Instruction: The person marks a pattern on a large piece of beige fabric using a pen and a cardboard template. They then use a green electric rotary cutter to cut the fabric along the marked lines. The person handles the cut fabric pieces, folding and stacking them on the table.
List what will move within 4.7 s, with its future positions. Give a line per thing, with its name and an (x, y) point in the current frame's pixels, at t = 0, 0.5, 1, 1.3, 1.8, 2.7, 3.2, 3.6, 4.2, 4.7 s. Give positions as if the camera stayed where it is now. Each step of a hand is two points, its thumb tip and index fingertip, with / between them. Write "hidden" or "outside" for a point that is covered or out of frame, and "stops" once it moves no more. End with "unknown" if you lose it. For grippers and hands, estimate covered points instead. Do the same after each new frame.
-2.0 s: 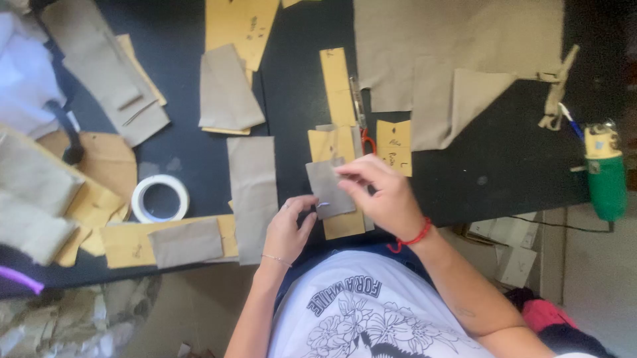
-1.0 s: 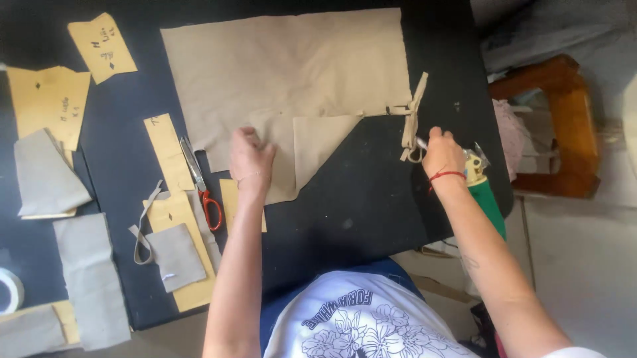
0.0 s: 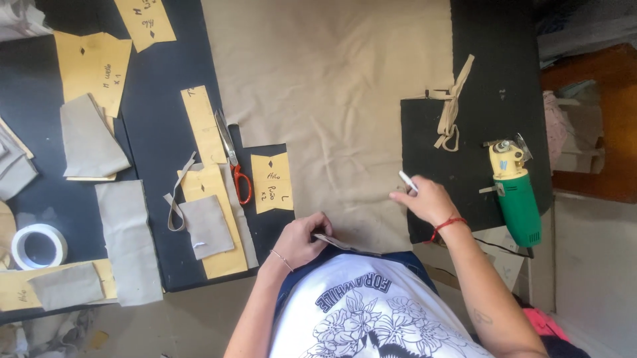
blue pen with white cap: (410, 183) (430, 198) (340, 163) (231, 155) (98, 155) (123, 146) (82, 130) (220, 156) (267, 82) (264, 82)
large beige fabric sheet: (333, 99) (345, 109) (356, 96) stops
wide yellow cardboard template: (80, 85) (80, 85) (80, 85) (80, 85) (80, 74) (87, 75) outside (154, 161) (252, 73) (254, 78)
folded beige fabric bundle: (92, 139) (92, 139) (92, 139) (86, 131) (99, 119) (121, 116) (103, 116) (116, 116) stops
left hand: (328, 243)/(330, 235) (329, 247)/(337, 242) (89, 136)/(78, 129) (96, 147)/(52, 143) (96, 145)/(87, 143) (108, 160)/(98, 148) outside (36, 98)/(34, 89) (211, 118)/(202, 81) (257, 91)/(239, 18)
right hand: (392, 196)/(407, 193) (416, 215)/(428, 211) (328, 163)/(320, 156) (221, 159)/(213, 158) (106, 156)/(76, 147) (114, 149)/(110, 141) (88, 143)/(55, 110) (205, 166)/(208, 161) (261, 90)/(269, 63) (259, 93)/(267, 62)

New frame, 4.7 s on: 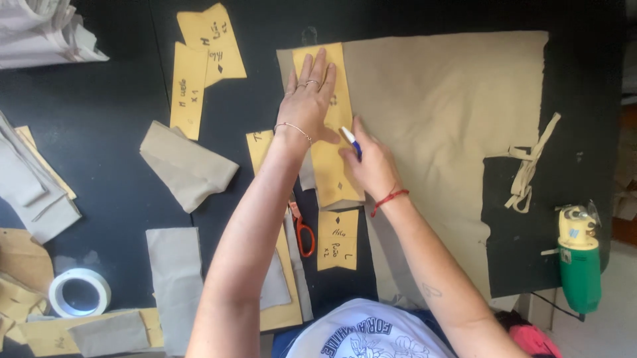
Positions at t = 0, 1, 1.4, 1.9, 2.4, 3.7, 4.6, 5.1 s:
blue pen with white cap: (353, 142) (374, 78) (363, 87) (379, 200) (407, 222) (414, 185) (316, 71) (405, 73)
left hand: (338, 144)/(331, 66) (335, 154)/(336, 66) (335, 154)/(337, 61) (338, 139)/(344, 127) (344, 194)/(350, 155) (354, 211)/(358, 190) (332, 198)/(343, 168) (345, 196)/(352, 166)
right hand: (344, 151)/(355, 116) (372, 81)/(370, 67) (362, 86)/(358, 76) (377, 200)/(371, 192) (407, 228)/(397, 209) (390, 189)/(391, 188) (305, 95)/(304, 97) (383, 100)/(390, 106)

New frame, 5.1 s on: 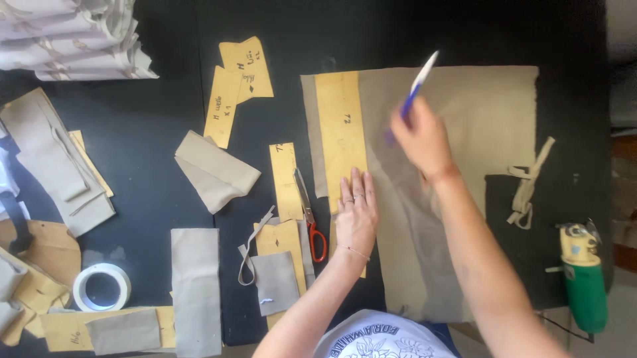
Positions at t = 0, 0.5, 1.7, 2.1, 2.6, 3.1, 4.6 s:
blue pen with white cap: (413, 94) (418, 184) stops
wide yellow cardboard template: (342, 144) (341, 139) (193, 171) stops
green electric rotary cutter: (583, 275) (589, 270) (395, 292) (386, 271) (382, 234) (368, 175) (414, 208)
left hand: (358, 201)/(366, 174) (339, 223)/(364, 194) (347, 262)/(348, 227) (354, 244)/(358, 213) (354, 240)/(358, 214) (356, 239)/(358, 214) (371, 247)/(360, 225)
right hand: (395, 115)/(401, 119) (563, 270)/(619, 264) (372, 305)/(393, 273) (363, 278)/(387, 255) (359, 240)/(381, 219) (338, 187)/(360, 170) (436, 231)/(410, 197)

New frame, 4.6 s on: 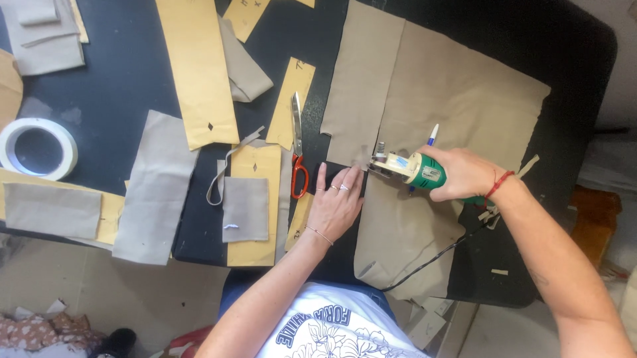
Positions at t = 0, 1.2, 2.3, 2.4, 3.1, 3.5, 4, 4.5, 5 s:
green electric rotary cutter: (418, 170) (398, 159) (349, 210) (344, 205) (345, 174) (355, 144) (365, 99) (372, 57) (414, 112)
long beige fabric offcut: hidden hidden hidden hidden hidden hidden (332, 56) (335, 49) (320, 85)
left hand: (361, 199)/(362, 171) (357, 199)/(354, 168) (321, 120)/(320, 123) (321, 116)/(317, 122) (315, 114)/(311, 118) (312, 117)/(311, 117) (310, 118)/(312, 117) (310, 120)/(312, 117) (295, 142)/(299, 144)
right hand: (433, 196)/(415, 161) (409, 185)/(392, 152) (325, 213)/(348, 193) (311, 199)/(343, 187) (309, 154)/(339, 154) (316, 124)/(345, 124) (328, 77)/(356, 82) (337, 34)/(364, 42) (385, 114)/(425, 83)

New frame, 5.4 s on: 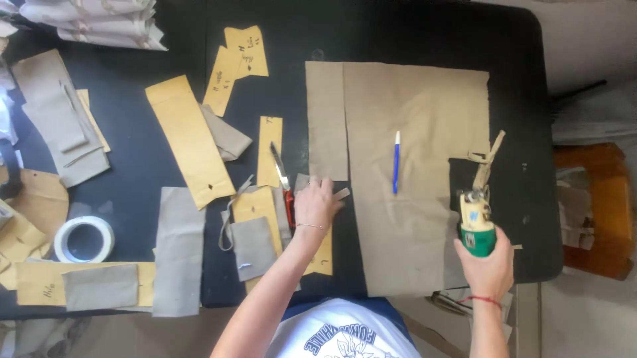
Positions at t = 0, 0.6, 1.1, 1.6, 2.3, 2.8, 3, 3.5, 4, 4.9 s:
wide yellow cardboard template: (190, 141) (190, 141) (190, 141) (190, 141) (190, 141) (164, 122) (104, 105) (90, 103) stops
green electric rotary cutter: (477, 231) (520, 241) (519, 251) stops
folded beige fabric bundle: (228, 137) (228, 137) (228, 137) (228, 137) (228, 137) (228, 137) (228, 137) (228, 137) (228, 137) (199, 137)
narrow yellow cardboard template: (269, 151) (269, 151) (269, 151) (269, 151) (269, 151) (269, 151) (269, 151) (276, 146) (136, 108) (92, 110)
rectangular beige fabric panel: (326, 120) (326, 120) (326, 120) (295, 132) (236, 134) (256, 153) (281, 155) (297, 149) (296, 157) (207, 104)
long beige fabric offcut: (302, 184) (398, 222) (399, 255) outside hidden hidden hidden hidden hidden hidden
short beige fabric offcut: (341, 194) (466, 218) (406, 202) hidden hidden hidden hidden hidden hidden hidden
left hand: (341, 204)/(327, 190) (466, 225)/(468, 216) (375, 245)/(375, 250) outside (100, 204)/(100, 197) (138, 125)/(115, 103) (91, 108)/(50, 90) (258, 118)/(259, 102) (119, 90)/(101, 51) (167, 138)/(181, 126)
right hand: (456, 243)/(493, 228) (505, 249)/(550, 243) (420, 210)/(421, 203) (324, 178)/(320, 173) (273, 129)/(275, 126) (324, 136)/(331, 131) (342, 148)/(347, 140) (359, 147)/(366, 143) (353, 151)/(357, 146) (251, 81)/(242, 72)

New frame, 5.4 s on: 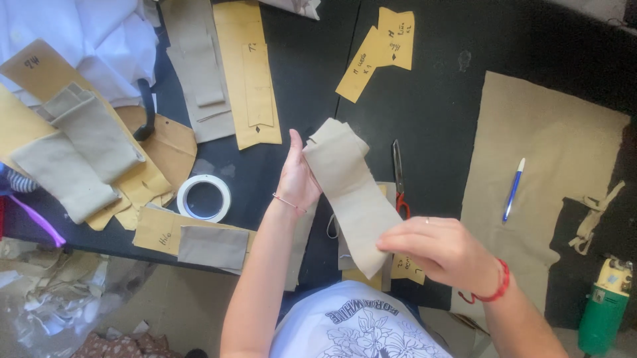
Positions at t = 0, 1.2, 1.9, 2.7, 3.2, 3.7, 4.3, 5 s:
folded beige fabric bundle: (336, 141) (260, 100) stops
rectangular beige fabric panel: (356, 204) (252, 102) (252, 102) (252, 102) (252, 102) (252, 102) (252, 102) hidden
long grey-beige fabric rectangle: (302, 239) (302, 239) (302, 239) (302, 239) (302, 239) (290, 223) (289, 227) (299, 200)
left hand: (291, 130)/(337, 128) (187, 225)/(185, 219) (174, 245)/(165, 248) (341, 285)/(345, 255) (294, 265)/(298, 254) (279, 268)/(264, 272) (274, 301)/(261, 307) (197, 261)/(171, 253)
right hand: (399, 248)/(382, 246) (328, 256)/(322, 246) (303, 279)/(303, 280) (384, 259)/(399, 245) (375, 255)/(393, 240) (281, 294)/(282, 262) (287, 303)/(282, 266) (331, 215)/(308, 213)

